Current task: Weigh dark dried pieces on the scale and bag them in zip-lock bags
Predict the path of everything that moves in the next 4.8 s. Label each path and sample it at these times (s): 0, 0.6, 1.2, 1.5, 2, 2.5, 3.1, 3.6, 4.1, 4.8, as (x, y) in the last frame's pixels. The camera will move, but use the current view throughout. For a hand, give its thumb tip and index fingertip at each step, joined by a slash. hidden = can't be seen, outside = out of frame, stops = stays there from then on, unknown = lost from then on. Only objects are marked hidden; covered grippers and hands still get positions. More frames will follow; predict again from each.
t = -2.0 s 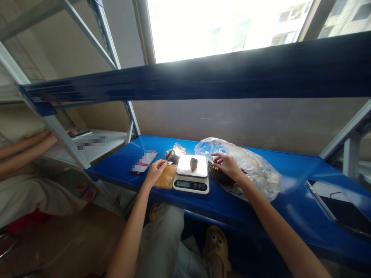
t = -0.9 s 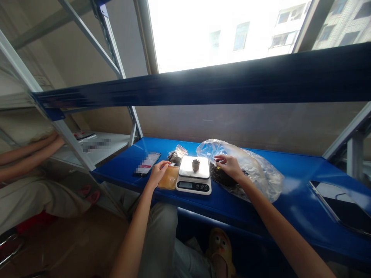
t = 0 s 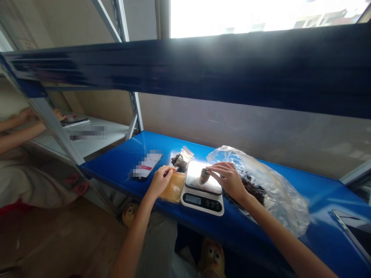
right hand: (210, 171)/(205, 170) (206, 178)/(202, 170) (209, 176)/(208, 158) (225, 172)/(222, 169) (227, 176)/(225, 175) (223, 180)/(221, 174) (224, 186)/(220, 176) (225, 184)/(221, 177) (225, 181)/(223, 179) (228, 176)/(227, 174)

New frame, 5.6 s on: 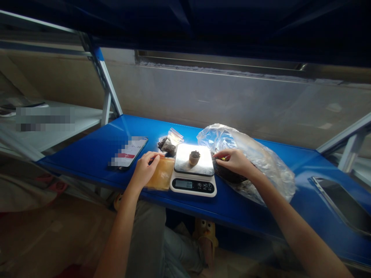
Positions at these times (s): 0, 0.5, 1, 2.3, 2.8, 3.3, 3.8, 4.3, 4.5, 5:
right hand: (217, 159)/(213, 159) (217, 158)/(215, 157) (217, 150)/(215, 147) (193, 160)/(192, 158) (194, 160)/(191, 150) (196, 163)/(192, 151) (197, 161)/(196, 142) (203, 156)/(202, 145) (205, 157)/(203, 151) (212, 190)/(209, 188)

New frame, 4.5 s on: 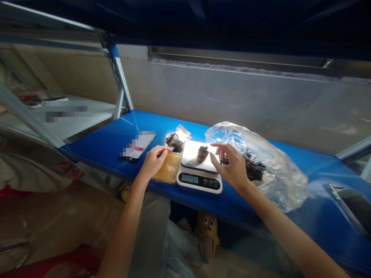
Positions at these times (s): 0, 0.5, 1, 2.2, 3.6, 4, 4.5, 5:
right hand: (212, 154)/(210, 148) (218, 187)/(214, 185) (212, 187)/(211, 183) (222, 161)/(223, 160) (205, 151)/(202, 151) (204, 153)/(203, 148) (207, 150)/(202, 143) (207, 150)/(204, 142)

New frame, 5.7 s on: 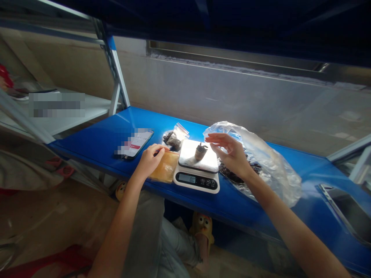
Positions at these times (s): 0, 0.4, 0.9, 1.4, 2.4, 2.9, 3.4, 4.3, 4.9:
small brown cylindrical cup: (200, 153) (200, 153) (200, 154) (199, 153) (230, 143) (229, 139) (241, 139) (228, 139) (234, 140)
left hand: (164, 148)/(169, 151) (164, 149)/(169, 152) (161, 146)/(165, 142) (199, 158)/(196, 148) (231, 149)/(227, 144) (232, 142)/(227, 137) (245, 134)/(242, 139) (230, 132)/(234, 140) (239, 129)/(240, 141)
right hand: (211, 144)/(208, 137) (202, 153)/(200, 140) (201, 153)/(201, 143) (198, 153)/(199, 143) (247, 138)/(242, 135) (240, 145)/(237, 139) (245, 142)/(244, 137) (237, 148)/(234, 140) (234, 149)/(237, 143)

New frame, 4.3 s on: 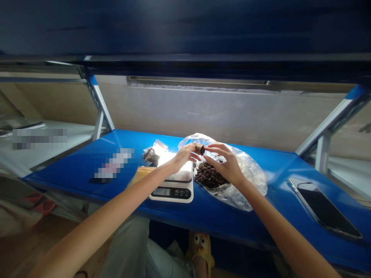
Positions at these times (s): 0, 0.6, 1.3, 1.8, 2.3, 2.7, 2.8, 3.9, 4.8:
small brown cylindrical cup: (199, 150) (203, 150) (203, 151) (208, 150) (200, 150) (197, 150) (197, 150) (203, 150) (200, 148)
left hand: (199, 143)/(205, 150) (204, 140)/(209, 150) (204, 144)/(208, 150) (208, 145)/(212, 145) (200, 144)/(204, 144) (195, 143)/(200, 144) (196, 144)/(200, 145) (205, 143)/(210, 144) (200, 139)/(205, 147)

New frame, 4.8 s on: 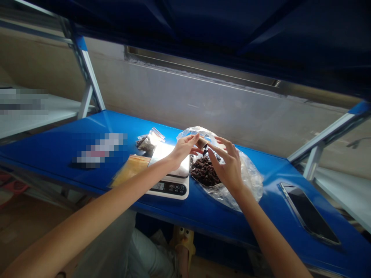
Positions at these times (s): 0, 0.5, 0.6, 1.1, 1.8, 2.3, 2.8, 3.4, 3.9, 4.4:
left hand: (203, 133)/(206, 142) (204, 138)/(206, 144) (204, 138)/(206, 145) (195, 133)/(200, 142) (200, 133)/(203, 147) (206, 135)/(206, 143) (203, 133)/(204, 143) (210, 139)/(210, 144) (210, 136)/(207, 142) (209, 134)/(209, 140)
right hand: (210, 151)/(205, 144) (202, 156)/(203, 149) (201, 156)/(204, 150) (205, 153)/(207, 151) (208, 153)/(208, 146) (205, 154)/(203, 144) (208, 152)/(206, 146) (205, 152)/(205, 145) (204, 154)/(204, 145) (206, 151)/(209, 146)

